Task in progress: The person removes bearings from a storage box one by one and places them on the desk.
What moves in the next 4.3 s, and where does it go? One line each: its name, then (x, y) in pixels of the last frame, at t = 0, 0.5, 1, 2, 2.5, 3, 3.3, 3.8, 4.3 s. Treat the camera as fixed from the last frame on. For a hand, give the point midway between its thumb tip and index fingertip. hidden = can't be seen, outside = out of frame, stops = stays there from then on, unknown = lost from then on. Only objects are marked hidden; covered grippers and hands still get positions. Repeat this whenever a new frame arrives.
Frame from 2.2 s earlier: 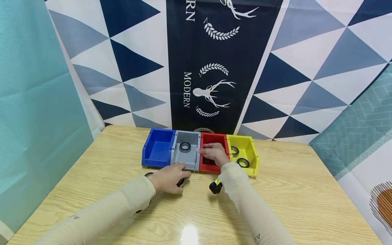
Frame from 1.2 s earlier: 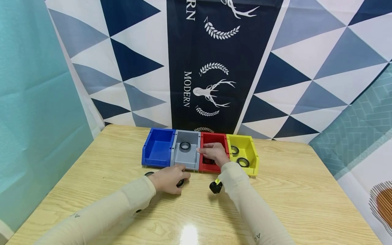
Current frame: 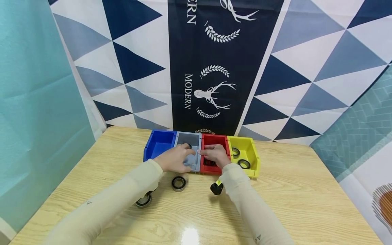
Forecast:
left hand: (200, 161) (202, 152) (202, 150) (201, 151) (202, 152) (202, 151) (203, 150) (204, 147) (207, 146)

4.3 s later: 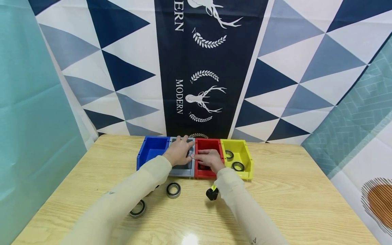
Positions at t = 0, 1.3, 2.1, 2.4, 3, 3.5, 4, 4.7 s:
black and silver ring bearing: (186, 154) (182, 169) (175, 179) (172, 186) (170, 199) (171, 210) (170, 214) (169, 215)
left hand: (200, 150) (197, 168) (188, 177) (185, 187) (181, 202) (181, 212) (181, 217) (180, 217)

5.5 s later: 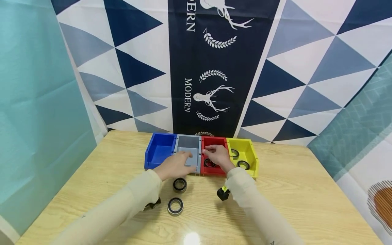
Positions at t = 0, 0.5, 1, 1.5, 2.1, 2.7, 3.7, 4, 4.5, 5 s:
left hand: (202, 162) (205, 147) (210, 152) (210, 153) (209, 151) stops
right hand: (211, 150) (216, 153) (216, 157) (214, 162) (212, 160) (213, 160) (212, 155) (213, 156) stops

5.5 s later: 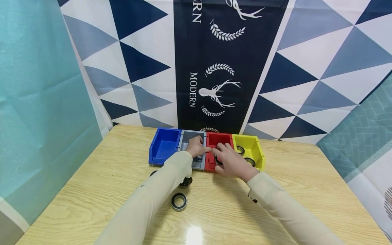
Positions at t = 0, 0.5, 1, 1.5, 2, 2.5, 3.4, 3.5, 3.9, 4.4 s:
black and silver ring bearing: (219, 159) (219, 165) (218, 172) (216, 177) (214, 182) stops
right hand: (219, 159) (219, 167) (218, 173) (216, 179) (215, 184) (216, 186) (215, 187) (216, 187) (216, 186) (220, 173)

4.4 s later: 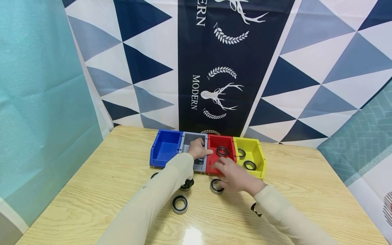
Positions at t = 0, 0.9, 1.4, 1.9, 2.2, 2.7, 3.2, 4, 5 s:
right hand: (221, 176) (222, 154) (222, 155) (221, 156) (220, 155) (218, 154) (218, 153) (221, 154) (224, 160)

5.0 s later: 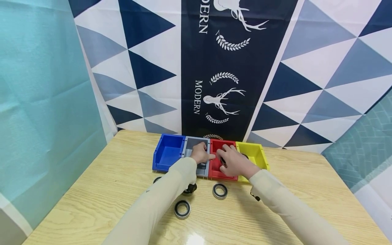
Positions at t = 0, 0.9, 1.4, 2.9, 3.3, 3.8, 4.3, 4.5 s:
black and silver ring bearing: (224, 161) (226, 173) (226, 183) (220, 211) (219, 215) stops
right hand: (226, 164) (228, 176) (229, 186) (222, 215) (222, 219) (220, 220) stops

